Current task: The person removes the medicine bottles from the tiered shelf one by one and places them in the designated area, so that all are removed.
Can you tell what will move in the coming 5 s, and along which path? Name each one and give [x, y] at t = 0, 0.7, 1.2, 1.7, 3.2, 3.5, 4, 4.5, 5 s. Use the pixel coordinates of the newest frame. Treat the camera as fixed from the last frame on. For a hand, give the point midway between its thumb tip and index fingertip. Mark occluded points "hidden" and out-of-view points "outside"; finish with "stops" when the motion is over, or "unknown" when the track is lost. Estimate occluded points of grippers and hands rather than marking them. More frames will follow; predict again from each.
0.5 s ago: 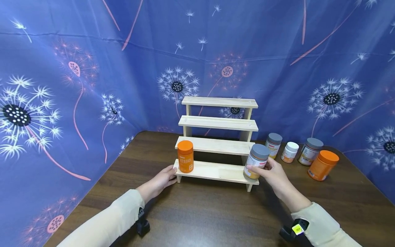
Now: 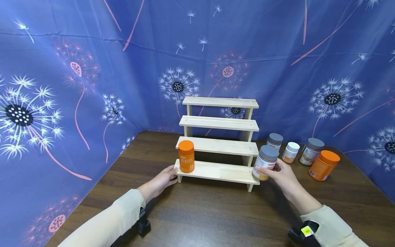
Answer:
grey-lidded medicine bottle: [265, 163] [282, 166] [295, 167] [302, 167] stops
right hand: [265, 163] [283, 165] [295, 166] [303, 165] [301, 166] [303, 166] [313, 155] [315, 145] [304, 141]

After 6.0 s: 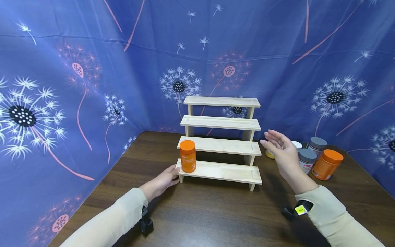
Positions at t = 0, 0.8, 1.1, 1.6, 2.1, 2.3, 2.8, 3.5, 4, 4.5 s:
slim orange medicine bottle: [188, 156] [188, 156] [188, 156] [188, 156] [188, 156] [187, 157] [187, 156] [187, 157] [194, 162] [203, 163]
right hand: [269, 135] [234, 142] [223, 143] [205, 148] [189, 152] [188, 153] [188, 154] [188, 155] [194, 160] [205, 160]

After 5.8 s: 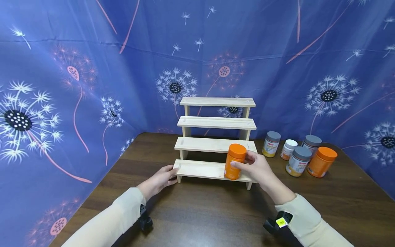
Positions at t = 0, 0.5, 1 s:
slim orange medicine bottle: [235, 162] [255, 161] hidden
right hand: [238, 157] [260, 155] unknown

